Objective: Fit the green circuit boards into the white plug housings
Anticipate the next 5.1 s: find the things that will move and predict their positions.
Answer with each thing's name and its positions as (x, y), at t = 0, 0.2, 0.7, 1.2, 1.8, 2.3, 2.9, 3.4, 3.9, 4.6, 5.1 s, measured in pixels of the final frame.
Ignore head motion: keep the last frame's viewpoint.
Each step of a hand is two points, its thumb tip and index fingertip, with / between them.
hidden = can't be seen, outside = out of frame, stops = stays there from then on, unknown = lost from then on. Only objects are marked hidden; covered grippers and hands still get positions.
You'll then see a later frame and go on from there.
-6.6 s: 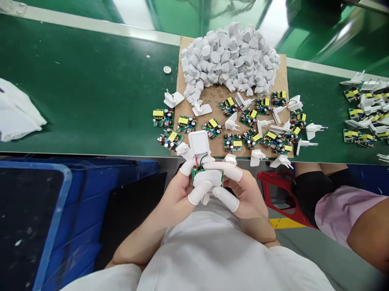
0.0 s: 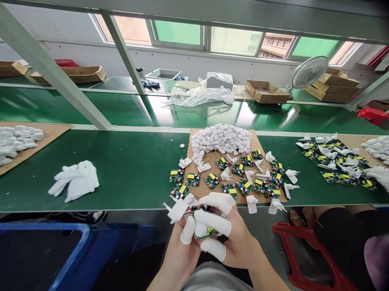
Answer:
green circuit board with white plug: (205, 225) (205, 226) hidden hidden hidden (214, 136) (244, 120) (234, 121) stops
green circuit board with white plug: (181, 192) (181, 192) (181, 192) (181, 192) (181, 192) (181, 192) (181, 192) (182, 200) (182, 212) (208, 216) (215, 218)
soft white pad: hidden hidden hidden hidden hidden hidden hidden hidden (217, 142) (218, 173) (218, 219)
left hand: (193, 214)/(195, 213) (194, 215)/(197, 214) (199, 178)/(198, 172) (209, 133)/(207, 130) (204, 122)/(196, 125) (179, 155)/(197, 154) (175, 215)/(183, 195) (178, 212)/(183, 203) (175, 207)/(177, 200) (209, 208)/(216, 205) (231, 226)/(220, 205)
right hand: (202, 243)/(194, 210) (206, 245)/(194, 213) (207, 215)/(210, 164) (217, 141)/(211, 101) (207, 140)/(188, 102) (203, 148)/(197, 136) (235, 120)/(237, 120) (222, 149)/(212, 140) (215, 143)/(213, 141) (214, 221)/(208, 204) (219, 216)/(215, 203)

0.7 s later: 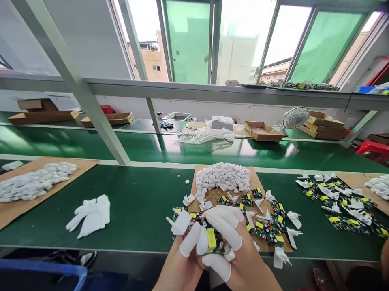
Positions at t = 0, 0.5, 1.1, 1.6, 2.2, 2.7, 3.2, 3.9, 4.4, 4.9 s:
green circuit board with white plug: (210, 238) (222, 173) (212, 161) (212, 184) (241, 161) (231, 164) stops
green circuit board with white plug: (182, 232) (182, 232) (182, 232) (182, 232) (182, 232) (181, 242) (181, 258) (206, 263) (213, 266) (214, 266)
soft white pad: hidden hidden hidden hidden hidden hidden (218, 179) (217, 213) (216, 267) (215, 271)
left hand: (199, 221)/(199, 214) (208, 182)/(207, 177) (205, 176)/(200, 176) (185, 196)/(199, 194) (174, 261)/(183, 237) (177, 258)/(183, 246) (174, 251)/(177, 242) (208, 253)/(214, 250) (228, 276)/(218, 251) (213, 262)/(217, 255)
right hand: (204, 257)/(207, 213) (212, 195)/(209, 170) (206, 193)/(195, 168) (204, 189)/(200, 177) (234, 160)/(236, 159) (222, 187)/(214, 178) (216, 181)/(214, 178) (212, 271)/(207, 248) (217, 264)/(213, 248) (215, 266)/(212, 247)

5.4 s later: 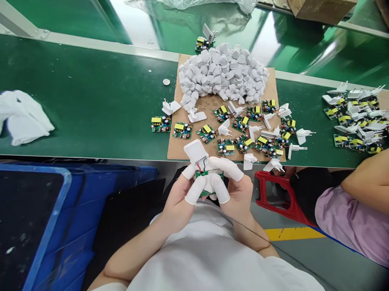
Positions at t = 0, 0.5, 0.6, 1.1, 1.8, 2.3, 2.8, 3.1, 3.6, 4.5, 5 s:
green circuit board with white plug: (208, 183) (207, 183) (206, 182) (207, 181) (209, 183) (207, 181) (206, 183) (205, 180) (206, 180) (202, 177) (202, 177)
soft white pad: (208, 183) (208, 179) (207, 181) (208, 180) (210, 182) (208, 181) (208, 181) (207, 178) (208, 181) (203, 177) (203, 178)
left hand: (207, 176)/(212, 163) (203, 173)/(204, 167) (204, 174)/(207, 167) (221, 184)/(214, 168) (214, 181)/(217, 168) (219, 176)/(214, 162) (220, 185)/(212, 156) (209, 178)/(215, 165) (208, 186)/(212, 164) (204, 182)/(209, 162) (203, 180)/(210, 161)
right hand: (212, 177)/(206, 161) (202, 187)/(200, 161) (203, 186)/(197, 164) (215, 177)/(202, 162) (212, 178)/(207, 159) (211, 177)/(206, 161) (210, 174)/(202, 165) (206, 179)/(201, 155) (204, 187)/(200, 158) (199, 187)/(199, 167) (197, 187)/(197, 171)

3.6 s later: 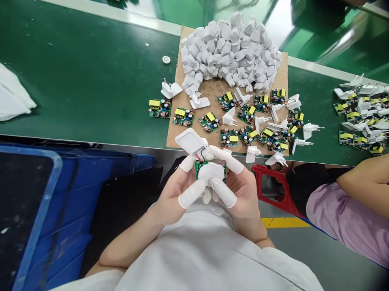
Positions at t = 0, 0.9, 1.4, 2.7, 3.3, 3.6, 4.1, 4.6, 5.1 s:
green circuit board with white plug: (210, 171) (205, 168) (205, 168) (201, 171) (200, 172) (200, 170) (199, 171) (205, 168) (208, 171)
soft white pad: (211, 172) (205, 168) (206, 168) (203, 171) (202, 172) (204, 170) (202, 171) (205, 169) (208, 171)
left hand: (212, 178)/(216, 154) (207, 173)/(212, 152) (206, 172)/(213, 151) (197, 165)/(206, 147) (197, 165)/(208, 149) (196, 161)/(203, 146) (194, 160)/(207, 144) (201, 170)/(212, 144) (209, 180)/(222, 156)
right hand: (207, 179)/(203, 147) (200, 178)/(200, 157) (199, 178)/(199, 161) (204, 164)/(194, 163) (207, 165)/(192, 164) (193, 171)/(190, 161) (197, 179)/(192, 159) (201, 178)/(200, 153) (209, 169)/(200, 161)

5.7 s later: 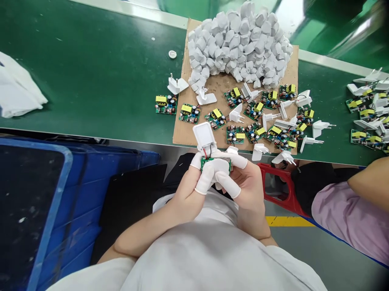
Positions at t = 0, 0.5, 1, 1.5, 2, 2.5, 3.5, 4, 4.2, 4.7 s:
green circuit board with white plug: (216, 168) (214, 171) (214, 173) (216, 174) (216, 173) (215, 167) (153, 157) (139, 162) (150, 158) (182, 157)
soft white pad: (218, 168) (217, 172) (216, 173) (219, 176) (217, 173) (215, 169) hidden hidden hidden hidden
soft white pad: hidden hidden hidden hidden hidden hidden hidden (213, 56) (219, 64) hidden
left hand: (214, 164)/(225, 154) (209, 165)/(216, 149) (210, 169)/(221, 151) (215, 173)/(223, 144) (213, 176)/(222, 144) (193, 161)/(208, 143) (131, 152)/(143, 137) (111, 152)/(140, 139) (125, 154)/(154, 136) (178, 160)/(184, 138)
right hand: (208, 178)/(208, 159) (209, 184)/(207, 156) (213, 181)/(206, 160) (224, 168)/(213, 174) (214, 172)/(213, 172) (219, 173)/(212, 159) (216, 73)/(196, 48) (213, 68)/(205, 66) (214, 67)/(208, 62) (200, 172)/(171, 167)

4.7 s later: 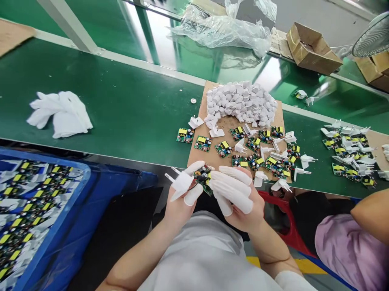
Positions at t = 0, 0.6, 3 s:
green circuit board with white plug: (205, 179) (212, 184) (216, 195)
left hand: (202, 182)/(202, 164) (207, 187)/(205, 170) (210, 191)/(204, 185)
right hand: (218, 193)/(208, 186) (221, 200)/(218, 194) (207, 216)/(211, 182)

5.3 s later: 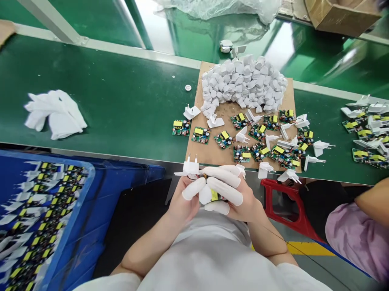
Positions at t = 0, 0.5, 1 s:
green circuit board with white plug: (212, 192) (321, 84) (284, 65)
soft white pad: (205, 194) (322, 82) hidden
right hand: (207, 206)/(204, 178) (344, 60)/(315, 65) (285, 64)/(279, 66)

